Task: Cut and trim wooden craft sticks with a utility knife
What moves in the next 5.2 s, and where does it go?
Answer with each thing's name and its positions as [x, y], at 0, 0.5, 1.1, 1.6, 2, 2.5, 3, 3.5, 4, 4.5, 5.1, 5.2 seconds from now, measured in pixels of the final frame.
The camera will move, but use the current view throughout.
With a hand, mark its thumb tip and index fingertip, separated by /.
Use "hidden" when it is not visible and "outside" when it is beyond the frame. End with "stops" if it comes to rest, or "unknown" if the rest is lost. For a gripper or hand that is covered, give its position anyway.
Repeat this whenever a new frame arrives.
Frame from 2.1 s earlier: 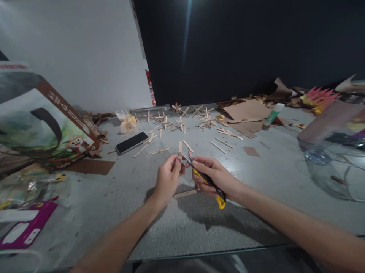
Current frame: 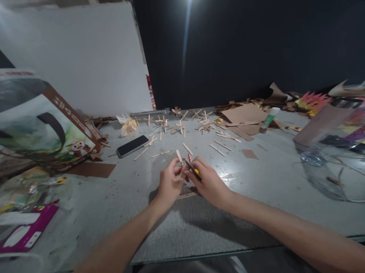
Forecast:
black and yellow utility knife: [196, 174] [203, 166] [202, 170] [199, 168] [200, 170] [200, 172] [199, 175] [201, 182] [208, 166] [204, 167] [201, 169] [198, 173]
wooden craft stick: [181, 162] [185, 162] [187, 165] [185, 163] [181, 158] [181, 160] [182, 159] [182, 160] [185, 160] [188, 162] [188, 165] [187, 166]
left hand: [191, 166]/[187, 163] [192, 166]/[183, 167] [192, 171]/[186, 171] [191, 168]/[185, 169] [184, 162]/[180, 164] [183, 163]/[181, 165] [183, 163]/[182, 165] [184, 162]/[182, 165] [187, 165]/[185, 165] [190, 170]/[190, 165] stops
right hand: [187, 169]/[187, 173] [192, 162]/[191, 164] [190, 165]/[189, 171] [189, 164]/[190, 168] [191, 166]/[190, 171] [190, 168]/[192, 176] [190, 168]/[192, 176] [188, 164]/[188, 174] [191, 165]/[193, 166] [191, 164]/[189, 166] [188, 166]/[188, 167] [187, 169]/[186, 168]

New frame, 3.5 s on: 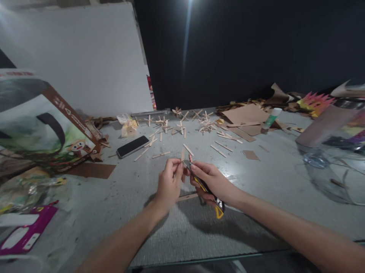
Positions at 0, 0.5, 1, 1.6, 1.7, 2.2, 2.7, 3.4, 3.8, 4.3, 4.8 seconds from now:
black and yellow utility knife: [202, 184] [209, 167] [205, 169] [202, 171] [199, 175] [206, 164] [202, 172] [200, 176] [204, 187] [203, 185] [211, 174]
wooden craft stick: [182, 161] [186, 161] [188, 163] [189, 167] [188, 167] [182, 159] [184, 160] [186, 162] [186, 163] [184, 167] [182, 171]
left hand: [185, 163]/[183, 166] [187, 167]/[185, 166] [191, 171]/[191, 167] [189, 173]/[191, 167] [189, 173]/[191, 166] [187, 162]/[182, 164] [187, 164]/[185, 162] [186, 169]/[186, 165] [187, 170]/[189, 165] [186, 173]/[185, 169] [187, 176]/[186, 167]
right hand: [189, 165]/[189, 176] [192, 167]/[194, 168] [192, 166]/[190, 167] [189, 167]/[188, 168] [188, 170]/[187, 169] [196, 162]/[194, 159] [193, 168]/[191, 174] [193, 171]/[189, 175] [193, 171]/[190, 179] [192, 174]/[193, 181] [202, 171]/[203, 172]

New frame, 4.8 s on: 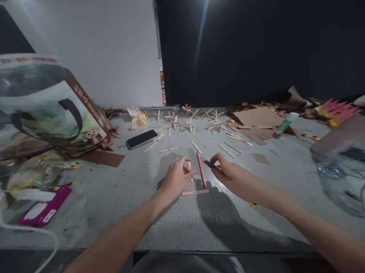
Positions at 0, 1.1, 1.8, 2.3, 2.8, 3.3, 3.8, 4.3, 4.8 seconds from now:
black and yellow utility knife: [220, 171] [202, 172] [198, 171] [216, 171] [215, 170] [216, 171] [208, 155] [210, 170] [218, 166]
wooden craft stick: [189, 166] [191, 169] [193, 170] [194, 170] [194, 170] [192, 169] [187, 160] [188, 153] [199, 164]
left hand: [194, 171]/[194, 162] [196, 177]/[190, 165] [199, 178]/[191, 165] [199, 176]/[191, 167] [199, 177]/[192, 166] [199, 178]/[189, 164] [190, 168]/[186, 151] [193, 160]/[184, 143] [205, 168]/[202, 147]
right hand: [211, 168]/[211, 168] [203, 174]/[201, 179] [205, 173]/[204, 177] [202, 175]/[206, 180] [202, 177]/[203, 180] [197, 172]/[201, 177] [200, 152]/[193, 148] [203, 167]/[193, 158] [203, 155]/[202, 160]

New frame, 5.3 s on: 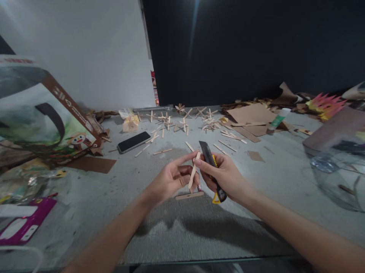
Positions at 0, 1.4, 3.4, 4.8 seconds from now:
black and yellow utility knife: [212, 170] [210, 165] [202, 165] [200, 169]
wooden craft stick: [194, 171] [187, 175] [186, 175] [182, 169]
left hand: [195, 177]/[200, 152] [191, 179]/[191, 169] [191, 180]/[186, 168] [185, 177]/[181, 159]
right hand: [194, 159]/[200, 170] [205, 169]/[197, 169] [193, 167]/[194, 174] [195, 169]/[184, 160]

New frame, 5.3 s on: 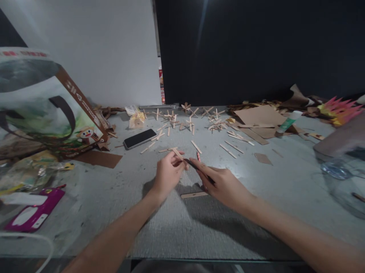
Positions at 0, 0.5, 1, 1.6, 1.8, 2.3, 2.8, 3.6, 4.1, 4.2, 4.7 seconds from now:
black and yellow utility knife: [204, 174] [205, 174] [204, 175] [205, 172] [205, 172] [203, 173] [204, 180] [216, 158] [218, 155] [219, 155] [216, 161]
wooden craft stick: [181, 158] [182, 158] [185, 160] [186, 153] [186, 153] [185, 153] [185, 151] [195, 159] [199, 160] [201, 159] [200, 167]
left hand: [187, 161]/[185, 156] [188, 164]/[187, 157] [188, 165]/[191, 162] [188, 154]/[190, 160] [189, 153]/[190, 159] [184, 151]/[186, 165] [184, 151]/[185, 164] [198, 164]/[198, 165] [203, 162]/[200, 168] [202, 164]/[199, 168] [208, 172]/[204, 173]
right hand: [200, 173]/[189, 160] [201, 174]/[188, 159] [202, 182]/[190, 160] [199, 168]/[191, 155] [198, 168]/[190, 155] [197, 169]/[190, 153] [196, 167]/[188, 154] [198, 161]/[203, 159] [205, 154]/[205, 161] [206, 153]/[203, 157] [201, 161]/[204, 170]

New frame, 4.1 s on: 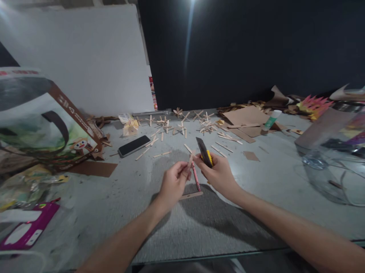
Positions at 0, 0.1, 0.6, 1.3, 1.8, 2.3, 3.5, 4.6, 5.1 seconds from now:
black and yellow utility knife: [206, 157] [208, 157] [204, 163] [203, 169] [202, 170] [200, 170] [200, 180] [197, 183] [198, 177]
wooden craft stick: [190, 163] [191, 162] [190, 169] [180, 153] [180, 153] [180, 154] [182, 156] [180, 155] [178, 155]
left hand: [193, 164]/[191, 170] [193, 166]/[191, 170] [198, 173]/[195, 175] [178, 160]/[182, 163] [179, 162]/[181, 160] [179, 163]/[181, 163] [177, 164]/[180, 166] [176, 162]/[178, 164] [175, 160]/[179, 163]
right hand: [194, 156]/[196, 163] [195, 156]/[194, 160] [190, 164]/[195, 171] [194, 167]/[187, 160] [194, 168]/[185, 160] [193, 169]/[185, 162] [188, 167]/[191, 176] [185, 167]/[180, 170] [186, 166]/[179, 164]

